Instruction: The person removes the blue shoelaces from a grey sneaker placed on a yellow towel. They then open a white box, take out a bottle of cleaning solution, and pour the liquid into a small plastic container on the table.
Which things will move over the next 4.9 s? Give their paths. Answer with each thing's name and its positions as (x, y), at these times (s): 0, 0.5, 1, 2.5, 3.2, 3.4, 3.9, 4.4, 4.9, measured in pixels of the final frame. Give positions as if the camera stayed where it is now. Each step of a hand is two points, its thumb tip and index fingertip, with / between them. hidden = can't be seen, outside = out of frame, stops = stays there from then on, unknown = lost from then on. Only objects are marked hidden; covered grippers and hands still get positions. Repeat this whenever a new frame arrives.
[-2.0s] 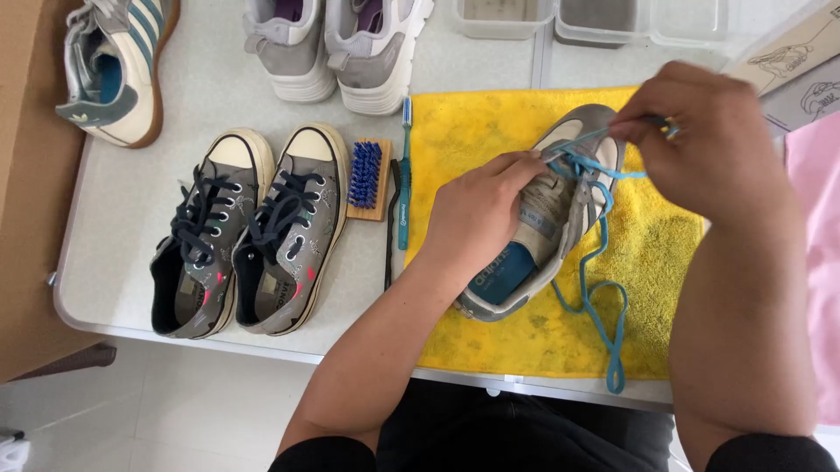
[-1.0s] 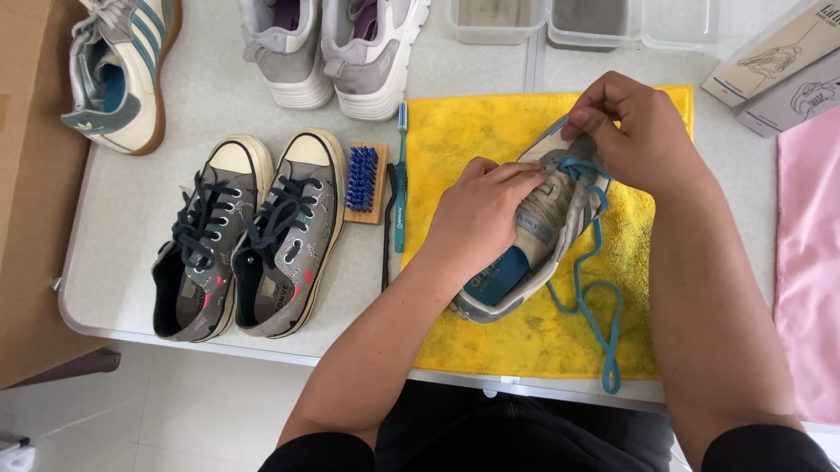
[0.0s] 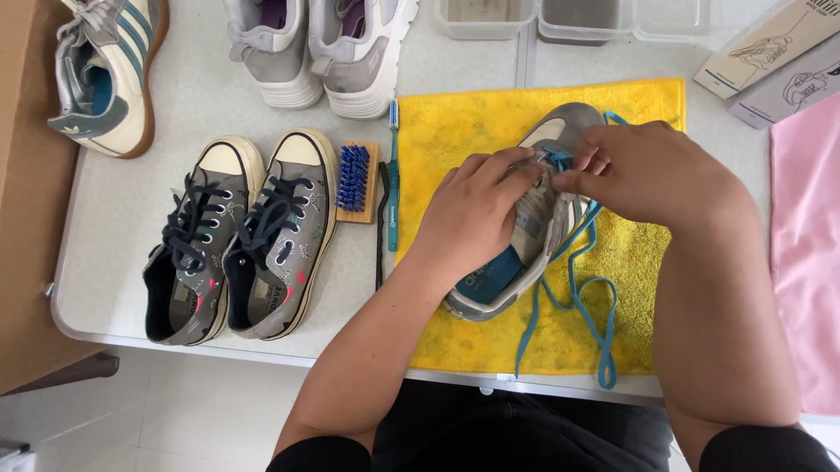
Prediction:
grey sneaker with blue insole: (528, 216) (528, 215) (516, 200) (494, 214) (506, 214) (502, 213) (506, 212) (497, 215) (495, 214)
blue shoelace: (587, 220) (584, 227) (575, 209) (552, 208) (562, 191) (566, 204) (550, 173) (545, 173) (546, 192)
left hand: (510, 199)/(539, 170) (504, 204)/(541, 168) (481, 194)/(510, 166) (518, 105)/(513, 118) (511, 167)/(517, 161) (530, 164)/(522, 167) (524, 86)/(510, 96) (520, 61)/(512, 80) (522, 159)/(523, 145)
right hand: (557, 182)/(585, 183) (578, 185)/(575, 177) (565, 136)/(571, 146) (537, 192)/(545, 159) (587, 118)/(584, 139) (534, 163)/(555, 174) (538, 183)/(550, 169) (520, 160)/(516, 157) (545, 135)/(547, 145)

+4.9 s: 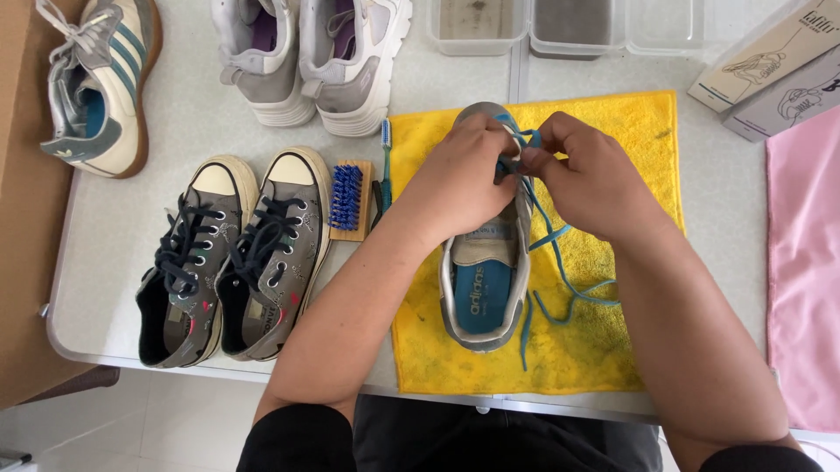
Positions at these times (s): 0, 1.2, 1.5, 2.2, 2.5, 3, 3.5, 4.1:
blue shoelace: (538, 207) (476, 145) (516, 172) (477, 155) (470, 152) (498, 159) (508, 147) (510, 151)
left hand: (514, 175)/(515, 161) (337, 35)/outside (488, 177)/(497, 162) (438, 158)/(441, 168) (377, 123)/(372, 130) (471, 174)/(474, 165) (482, 168)/(492, 158) (484, 176)/(493, 160)
right hand: (536, 151)/(539, 160) (502, 202)/(511, 170) (505, 200)/(516, 170) (507, 200)/(513, 171) (511, 196)/(512, 170) (516, 185)/(517, 169) (519, 163)/(520, 164) (520, 171)/(524, 163)

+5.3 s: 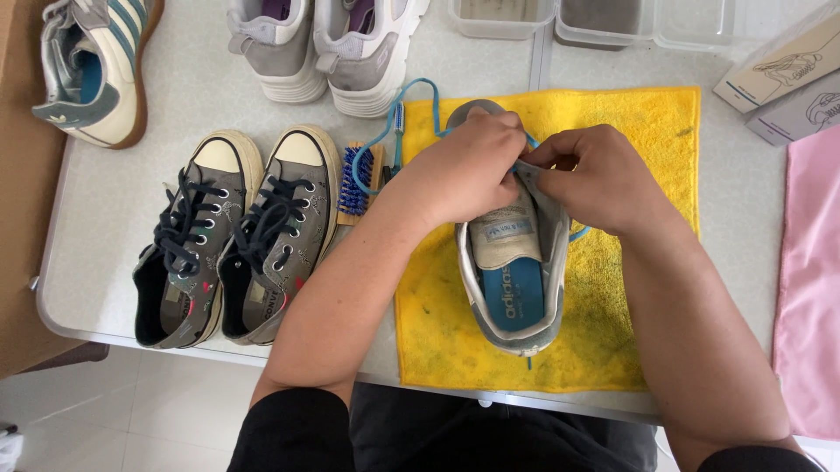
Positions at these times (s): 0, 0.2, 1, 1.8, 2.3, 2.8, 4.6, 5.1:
grey sneaker with blue insole: (508, 227) (531, 228) (551, 229) (528, 225) (527, 224) (517, 231) (528, 221) (528, 221)
blue shoelace: (528, 147) (531, 157) (530, 145) (522, 148) (555, 145) (537, 137) (511, 138) (516, 147)
left hand: (503, 180)/(511, 158) (518, 180)/(503, 173) (532, 221)/(521, 200) (515, 196)/(500, 175) (493, 183)/(498, 175) (493, 190)/(499, 194) outside/(433, 54) (238, 15)/outside
right hand: (544, 178)/(527, 165) (562, 173)/(544, 160) (601, 200)/(569, 167) (532, 187)/(543, 169) (575, 154)/(586, 168) (606, 205)/(567, 201) outside unknown

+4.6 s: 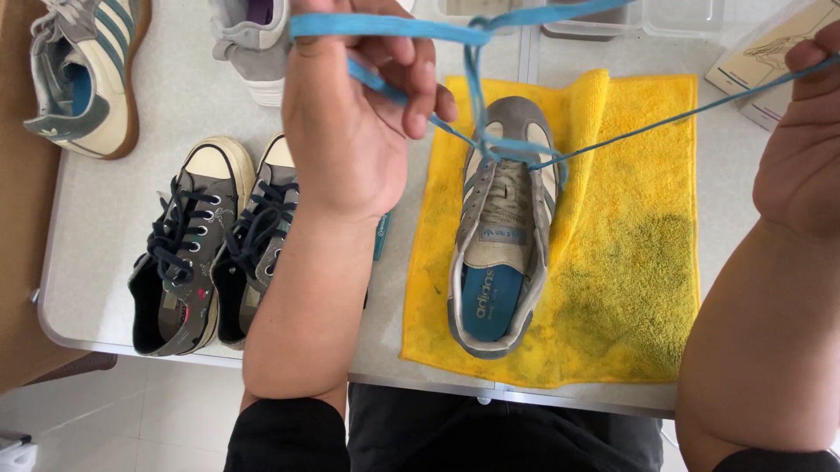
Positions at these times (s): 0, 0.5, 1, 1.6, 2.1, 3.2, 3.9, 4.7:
blue shoelace: (492, 138) (490, 149) (497, 162) (526, 180) (515, 176) (525, 183) (523, 176) (529, 169)
left hand: outside/(401, 59) (195, 31)/outside (348, 243)/(356, 227) (491, 152)/(494, 168) (487, 151)/(492, 154) (534, 103)/(527, 108) (499, 145)/(509, 130) (501, 112)/(503, 114)

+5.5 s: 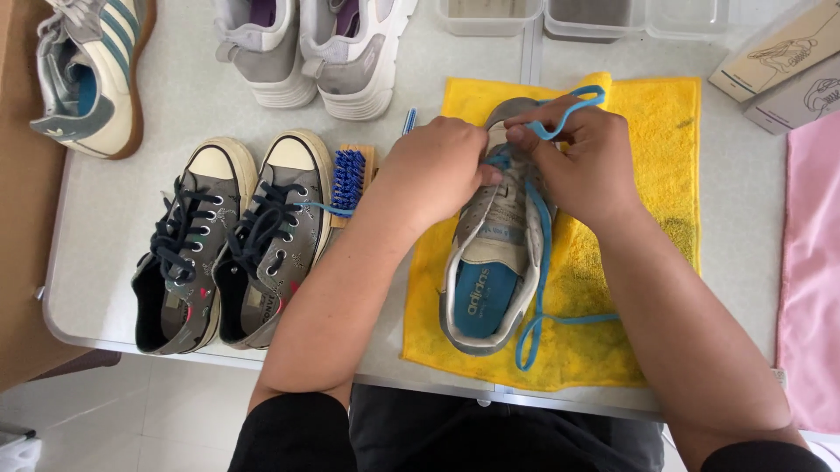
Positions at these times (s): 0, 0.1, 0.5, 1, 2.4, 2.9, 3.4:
blue shoelace: (532, 186) (533, 188) (528, 191) (538, 167) (537, 168) (584, 212) (582, 260)
left hand: (489, 169)/(478, 153) (490, 171)/(482, 176) (485, 158)/(487, 165) (498, 160)/(490, 162) (502, 191)/(484, 156) (561, 207)/(565, 193) (486, 183)/(511, 188)
right hand: (515, 131)/(517, 127) (517, 131)/(520, 125) (514, 130)/(517, 127) (655, 48)/(656, 68) (552, 96)/(552, 107) (528, 304)/(502, 306) (661, 444)/(641, 426)

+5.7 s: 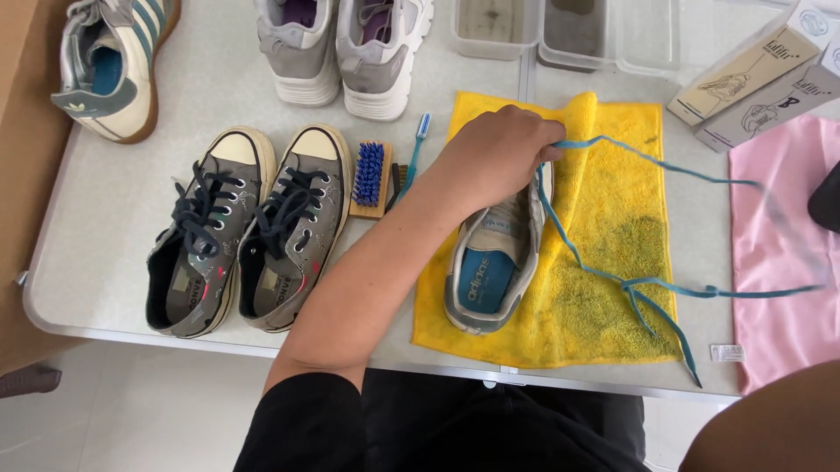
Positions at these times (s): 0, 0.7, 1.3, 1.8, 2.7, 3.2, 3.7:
blue shoelace: (627, 279) (634, 174) (640, 167) (667, 161) (611, 230) (613, 215) (615, 213)
left hand: (548, 152)/(554, 156) (603, 173)/(621, 186) (540, 195)/(537, 175) (520, 171)/(518, 190) (528, 169)/(542, 170) (522, 184)/(528, 181) (522, 173)/(512, 176)
right hand: (737, 261)/(735, 254) (572, 208)/(574, 199) (557, 153)/(559, 154) outside (513, 207)/(559, 171) (546, 210)/(545, 178) (543, 204)/(539, 176)

